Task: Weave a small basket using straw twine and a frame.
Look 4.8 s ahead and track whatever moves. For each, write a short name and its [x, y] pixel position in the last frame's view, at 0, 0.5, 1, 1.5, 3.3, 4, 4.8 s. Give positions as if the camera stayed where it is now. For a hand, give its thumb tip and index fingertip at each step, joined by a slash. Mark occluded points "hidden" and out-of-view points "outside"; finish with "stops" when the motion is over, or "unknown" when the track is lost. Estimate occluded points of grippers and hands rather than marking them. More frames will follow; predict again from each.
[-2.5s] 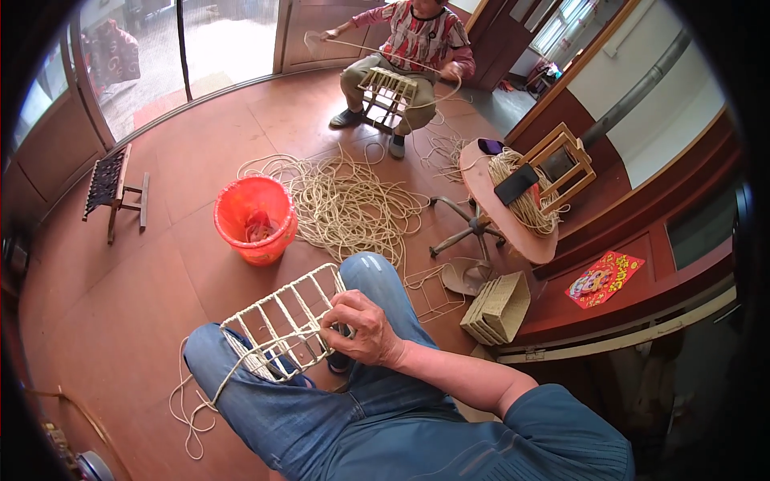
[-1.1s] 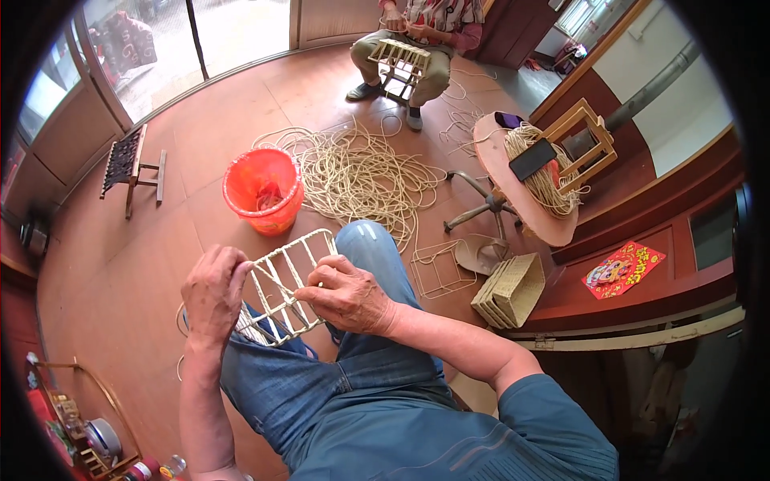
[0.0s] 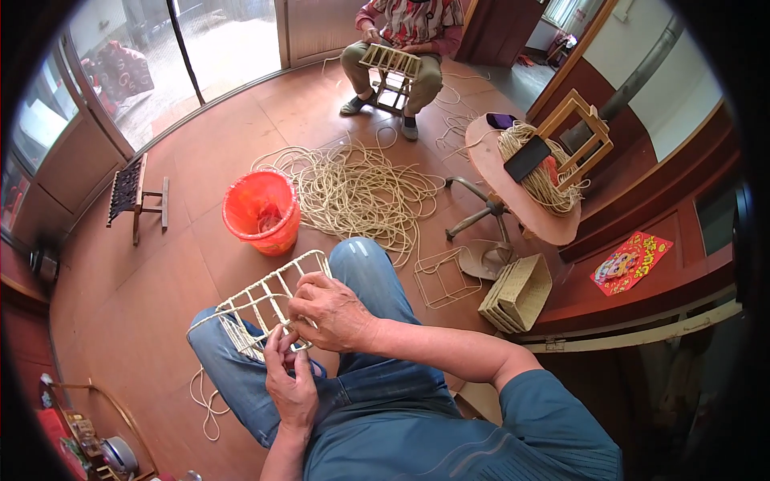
strand of straw twine: [247, 305] [246, 298] [245, 296] [236, 307] hidden [346, 275] [182, 376]
left hand: [300, 352]/[279, 323] [314, 355]/[284, 326] [311, 330]/[283, 305] [297, 335]/[297, 318] unknown

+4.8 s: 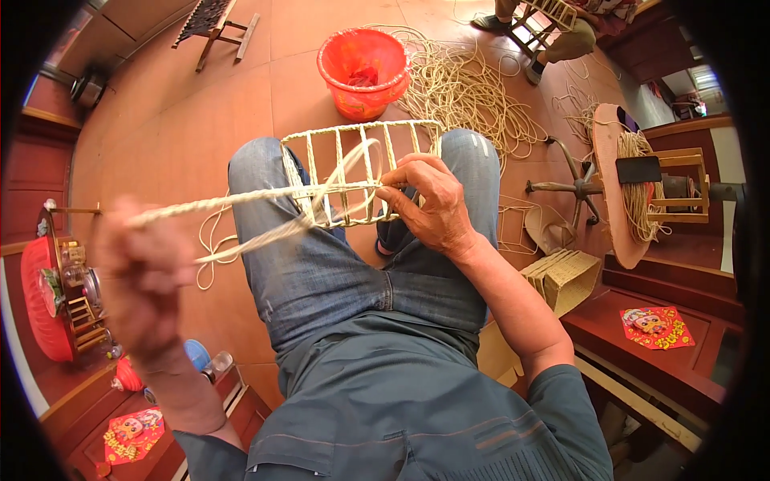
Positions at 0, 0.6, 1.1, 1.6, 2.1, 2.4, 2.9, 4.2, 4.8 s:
strand of straw twine: [205, 204] [204, 190] [415, 218] [367, 181] [152, 182] [132, 196] [464, 232] [127, 177] [324, 168]
left hand: [113, 210]/[131, 240] [104, 219]/[132, 248] [374, 225]/[371, 202] [367, 217]/[366, 224] [28, 207]/[45, 229] unknown
right hand: [381, 191]/[392, 183] [382, 184]/[385, 176] [372, 194]/[377, 186] [374, 191]/[377, 184] [382, 186]/[392, 184] [379, 186]/[383, 175] [381, 188]/[386, 181] stops

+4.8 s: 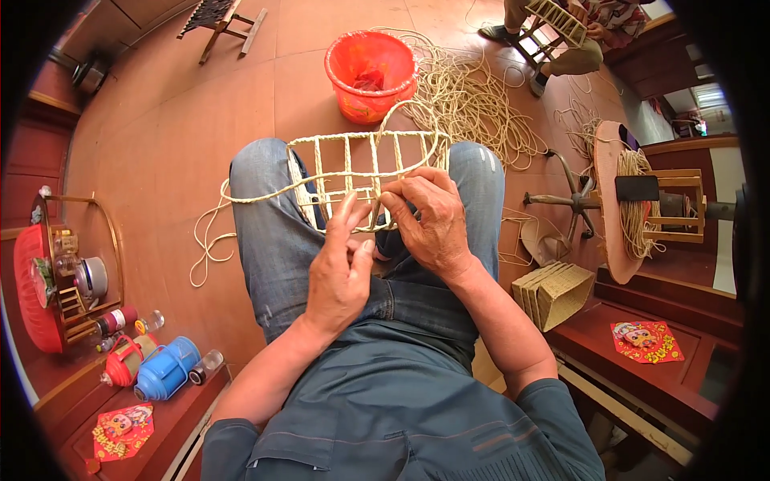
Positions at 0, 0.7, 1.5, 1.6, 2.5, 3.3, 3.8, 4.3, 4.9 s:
strand of straw twine: [331, 174] [293, 174] [162, 217] [137, 199] [349, 145] [352, 142] [343, 240] [118, 100] [462, 235]
left hand: [366, 244]/[351, 194] [366, 219]/[367, 191] [35, 255]/[36, 187] unknown
right hand: [388, 198]/[389, 190] [386, 203]/[390, 196] [370, 200]/[379, 192] [370, 197]/[379, 191] [382, 206]/[378, 197] [394, 204]/[379, 197] [374, 214]/[375, 199] [368, 199]/[376, 193] [377, 209]/[371, 198]

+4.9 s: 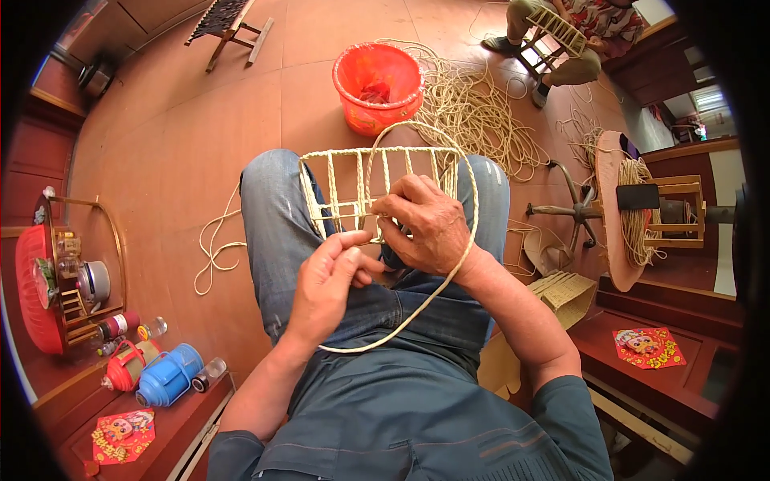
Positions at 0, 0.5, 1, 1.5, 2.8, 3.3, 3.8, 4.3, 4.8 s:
strand of straw twine: [469, 247] [475, 240] [479, 238] [479, 245] [128, 145] [413, 241] [376, 252] [199, 236] [302, 148]
left hand: [356, 251]/[367, 237] [380, 243]/[375, 219] [382, 257]/[372, 221] [400, 255]/[387, 222] [29, 279]/[63, 314] [357, 249]/[369, 232] [371, 240]/[371, 247] [115, 257]/[147, 273] [226, 258]/[256, 267]
right hand: [387, 221]/[382, 210] [393, 221]/[390, 210] [391, 219]/[390, 208] [399, 219]/[391, 208] [375, 212]/[384, 206] [382, 218]/[383, 212] [388, 218]/[386, 207] [369, 221]/[384, 212] [371, 211]/[380, 206]

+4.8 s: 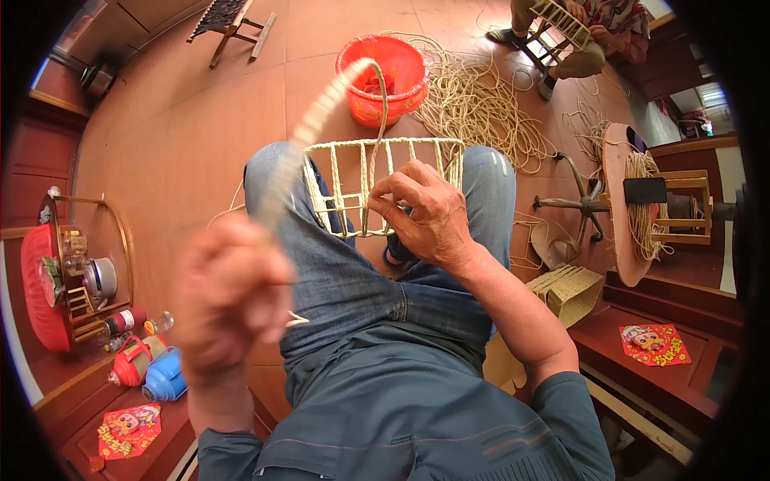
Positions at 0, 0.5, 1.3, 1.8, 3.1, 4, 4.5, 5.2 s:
strand of straw twine: [301, 138] [387, 232] [311, 249] [114, 157] [379, 145] [355, 155] [370, 203] [127, 194]
left hand: [226, 250]/[256, 259] [377, 245]/[375, 221] [272, 238]/[282, 258] [15, 202]/[24, 208] [380, 221]/[352, 172] [366, 233]/[372, 215] [344, 259]/[348, 234] [30, 238]/[36, 176]
right hand: [375, 203]/[384, 198] [387, 211]/[388, 201] [376, 216]/[384, 203] [371, 205]/[384, 202] [384, 211]/[380, 200] [381, 214]/[385, 208] [383, 222]/[388, 197] [366, 213]/[376, 204]

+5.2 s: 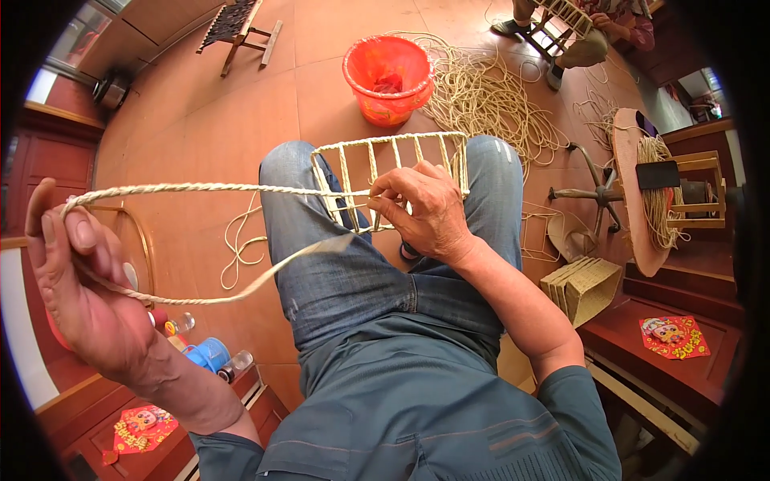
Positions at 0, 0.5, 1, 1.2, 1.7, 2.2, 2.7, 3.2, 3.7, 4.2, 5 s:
strand of straw twine: [144, 189] [288, 169] [334, 196] [376, 201] [377, 251] [155, 207] [323, 210] [387, 237] [337, 236] [221, 156] [373, 218]
left hand: [53, 225]/[60, 173] [266, 217]/[279, 198] [345, 237]/[356, 224] [368, 242]/[361, 207] [371, 243]/[365, 258] [57, 242]/[92, 277] [310, 225]/[346, 235] [378, 236]/[370, 215] [307, 248]/[315, 274] [158, 241]/[205, 253] [368, 237]/[363, 243]
right hand: [373, 205]/[382, 195] [374, 205]/[382, 197] [381, 212]/[381, 201] [383, 211]/[386, 202] [391, 215]/[382, 202] [371, 209]/[382, 198] [374, 208]/[380, 200] [376, 207]/[379, 202] [371, 219]/[379, 204] [366, 206]/[378, 202] [381, 215]/[379, 205]

